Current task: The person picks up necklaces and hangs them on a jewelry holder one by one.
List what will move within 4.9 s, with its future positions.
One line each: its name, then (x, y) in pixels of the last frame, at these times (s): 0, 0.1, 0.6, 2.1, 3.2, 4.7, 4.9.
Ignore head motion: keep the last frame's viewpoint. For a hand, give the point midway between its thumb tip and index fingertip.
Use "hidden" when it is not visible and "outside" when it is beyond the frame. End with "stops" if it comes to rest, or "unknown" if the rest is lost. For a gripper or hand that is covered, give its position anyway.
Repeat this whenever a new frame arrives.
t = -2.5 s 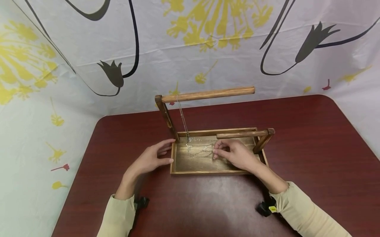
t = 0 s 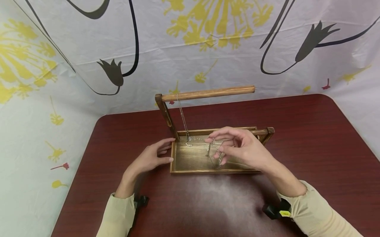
thick silver link necklace: (214, 151) (216, 150) (221, 147) (252, 144) (273, 141) (288, 123) (288, 122)
right hand: (218, 143) (218, 141) (223, 136) (258, 128) (287, 122) (303, 98) (302, 97)

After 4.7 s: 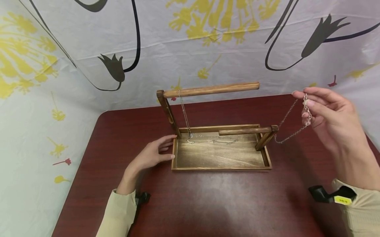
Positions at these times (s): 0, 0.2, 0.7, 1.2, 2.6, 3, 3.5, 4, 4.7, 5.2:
thick silver link necklace: (293, 122) (293, 120) (288, 120) (276, 112) (260, 105) (251, 104) (238, 108) (231, 109) (213, 114) (203, 114)
right hand: (310, 95) (309, 94) (301, 92) (290, 86) (268, 74) (258, 74) (242, 83) (232, 86) (212, 94) (201, 96)

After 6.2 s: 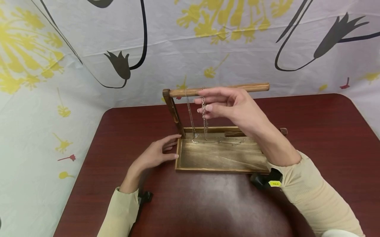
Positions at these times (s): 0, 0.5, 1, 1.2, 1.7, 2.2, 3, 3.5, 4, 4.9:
right hand: (205, 101) (213, 99) (221, 97) (222, 99) (227, 102) (233, 111) (237, 130) (235, 143) (236, 150) (235, 148)

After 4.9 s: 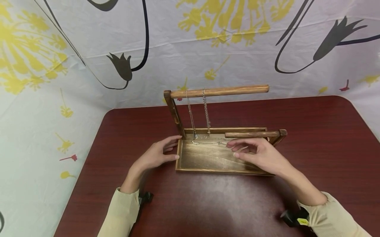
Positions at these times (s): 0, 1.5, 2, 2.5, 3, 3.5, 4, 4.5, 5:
right hand: (235, 149) (235, 141) (229, 143) (226, 140) (224, 141) (223, 142) stops

